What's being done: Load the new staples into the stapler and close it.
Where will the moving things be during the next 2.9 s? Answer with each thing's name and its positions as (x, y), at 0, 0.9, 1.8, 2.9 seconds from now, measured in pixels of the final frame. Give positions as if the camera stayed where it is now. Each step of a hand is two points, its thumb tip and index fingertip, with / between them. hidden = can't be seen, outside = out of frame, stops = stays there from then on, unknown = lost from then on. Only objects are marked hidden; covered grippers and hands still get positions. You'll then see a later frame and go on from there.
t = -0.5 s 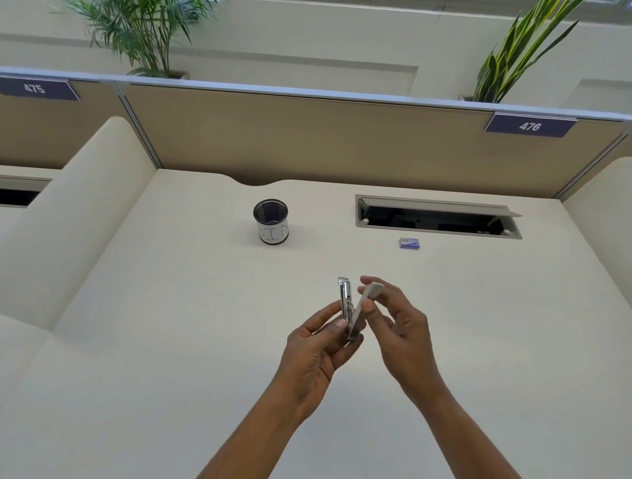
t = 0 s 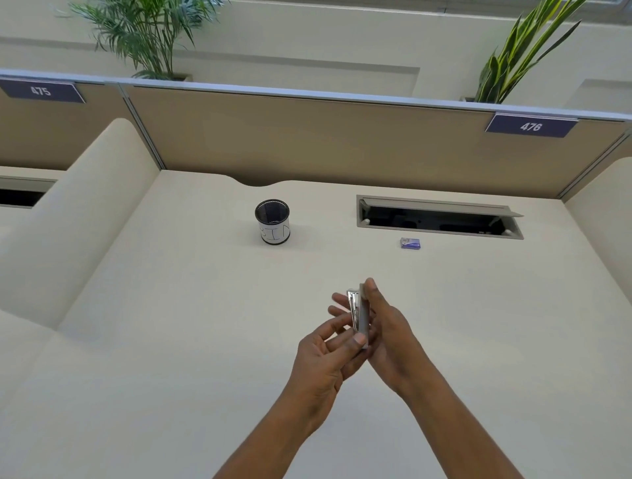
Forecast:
small grey metal stapler: (358, 316) (365, 338) (366, 307) (345, 304)
left hand: (364, 337)/(361, 316) (365, 334)/(356, 298) (374, 345)/(353, 283) (352, 329)/(334, 285)
right hand: (367, 283)/(341, 294) (364, 299)/(346, 322) (352, 298)/(368, 281) (337, 312)/(350, 290)

